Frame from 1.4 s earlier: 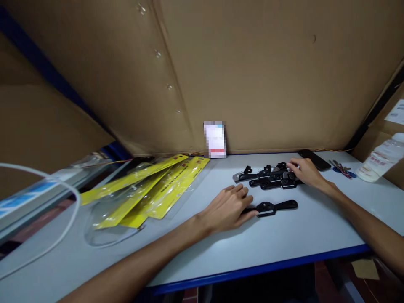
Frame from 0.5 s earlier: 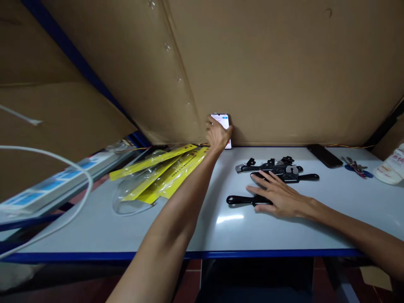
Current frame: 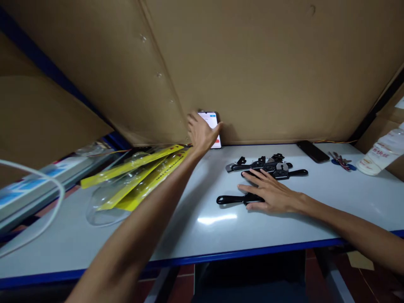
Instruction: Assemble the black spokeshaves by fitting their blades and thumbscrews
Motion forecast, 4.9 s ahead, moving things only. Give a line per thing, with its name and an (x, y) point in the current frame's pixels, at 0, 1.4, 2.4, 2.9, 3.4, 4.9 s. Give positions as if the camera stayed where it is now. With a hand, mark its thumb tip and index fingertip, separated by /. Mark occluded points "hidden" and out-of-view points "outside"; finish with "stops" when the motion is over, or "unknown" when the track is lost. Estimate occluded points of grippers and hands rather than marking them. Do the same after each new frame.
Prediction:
left hand: (223, 123)/(196, 108) (244, 202)/(237, 202) (241, 204)/(247, 195) (240, 205)/(250, 193) (218, 131)/(196, 127) (223, 137)/(197, 128)
right hand: (247, 207)/(238, 186) (259, 168)/(257, 165) (267, 172)/(264, 172) (283, 156)/(280, 156) (282, 151)/(280, 150) (295, 148)/(292, 149)

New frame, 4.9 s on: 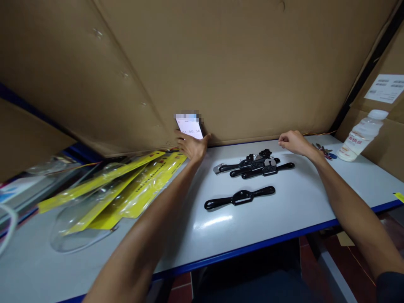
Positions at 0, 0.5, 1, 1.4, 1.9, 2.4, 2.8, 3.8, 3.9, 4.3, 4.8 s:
slotted steel blade: (217, 169) (217, 169) (217, 169) (217, 169) (217, 169) (217, 169) (217, 169) (219, 166) (218, 167) (216, 163) (233, 159)
silver thumbscrew: hidden (251, 157) (236, 155) (253, 173) hidden hidden hidden (257, 177) stops
left hand: (208, 138)/(178, 131) (232, 193)/(226, 197) (236, 205)/(229, 203) (236, 203)/(229, 202) (222, 182)/(221, 183) (219, 180)/(218, 183) (217, 178)/(216, 180) (213, 180)/(212, 187) (212, 180)/(212, 187) (212, 181)/(212, 188) (222, 188)/(225, 187)
right hand: (280, 143)/(278, 144) (254, 155)/(251, 158) (239, 154)/(236, 155) (257, 170)/(254, 173) (245, 170)/(246, 177) (232, 183)/(228, 184) (239, 164)/(236, 169) (219, 174)/(220, 166) (219, 173)/(219, 165) (214, 167)/(216, 162) (234, 163)/(226, 158)

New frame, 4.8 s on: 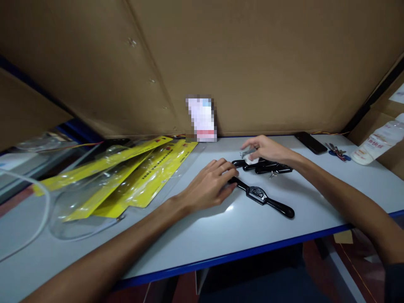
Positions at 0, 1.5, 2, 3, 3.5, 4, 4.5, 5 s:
slotted steel blade: (247, 152) (258, 179) (257, 183) (258, 193) stops
left hand: (236, 183)/(238, 181) (241, 194)/(240, 194) (238, 192)/(242, 191) (240, 196)/(240, 196) (245, 199)/(245, 191) (245, 200)/(252, 185) stops
right hand: (248, 157)/(240, 151) (259, 183)/(250, 177) (259, 181)/(255, 178) (263, 187)/(264, 190) (273, 158)/(271, 162) (282, 169)/(277, 169) (294, 147)/(291, 146) (277, 148)/(278, 147)

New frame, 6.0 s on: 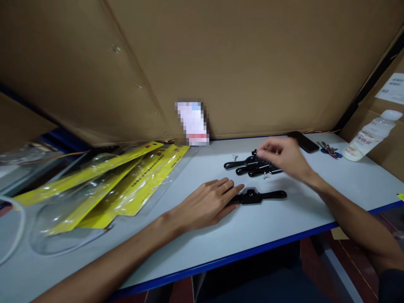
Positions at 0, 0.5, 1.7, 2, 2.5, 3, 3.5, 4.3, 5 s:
silver thumbscrew: hidden (282, 149) (278, 150) (276, 151) (279, 151) (282, 148) (258, 179) (246, 189) (244, 189)
left hand: (237, 202)/(242, 188) (237, 202)/(243, 188) (235, 202)/(248, 193) (235, 203)/(247, 196) (236, 202)/(246, 194) (235, 201)/(246, 193) (235, 200)/(246, 193) (230, 195)/(246, 192) (233, 196)/(246, 193)
right hand: (261, 153)/(262, 156) (283, 150)/(281, 150) (277, 154)/(275, 151) (278, 154)/(275, 151) (279, 155)/(279, 155) (284, 149)/(284, 151) (263, 177)/(265, 182) (260, 184)/(253, 193) (249, 187)/(249, 194)

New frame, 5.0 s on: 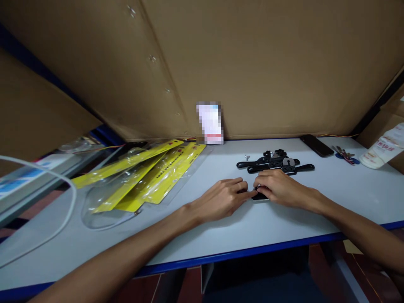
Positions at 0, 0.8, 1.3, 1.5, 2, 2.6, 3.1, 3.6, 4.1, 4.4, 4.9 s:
right hand: (260, 187)/(260, 194) (257, 189)/(261, 194) (261, 189)/(262, 191) (259, 190)/(268, 193) (256, 183)/(257, 186) (262, 166)/(262, 176) (261, 168)/(264, 181) (274, 198)/(270, 194) (276, 192)/(274, 195) (278, 191)/(273, 195) (271, 191)/(256, 188)

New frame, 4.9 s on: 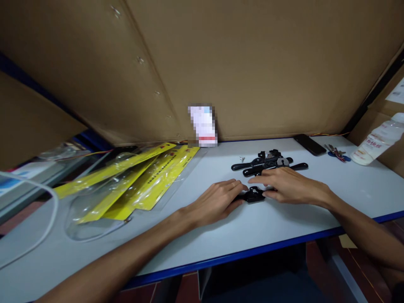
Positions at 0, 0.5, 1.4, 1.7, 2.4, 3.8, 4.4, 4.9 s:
black two-handled spokeshave body: (254, 196) (254, 196) (254, 196) (255, 196) (254, 196) (252, 193) (291, 147) (290, 147)
black blade cap plate: (254, 194) (254, 194) (253, 194) (255, 194) (254, 194) (252, 192) (291, 145) hidden
silver thumbscrew: (254, 190) (254, 190) (254, 191) (255, 191) (254, 190) (251, 192) (291, 146) hidden
left hand: (242, 199)/(245, 194) (244, 198)/(245, 196) (244, 199)/(245, 197) (244, 199)/(245, 196) (244, 198)/(245, 197) (239, 196)/(237, 199) (237, 188)/(247, 177) (238, 188)/(246, 180)
right hand: (266, 191)/(251, 188) (264, 186)/(258, 195) (257, 192)/(267, 199) (259, 185)/(267, 193) (258, 192)/(250, 192) (268, 195)/(269, 195) (299, 154)/(299, 154) (289, 163)/(285, 160)

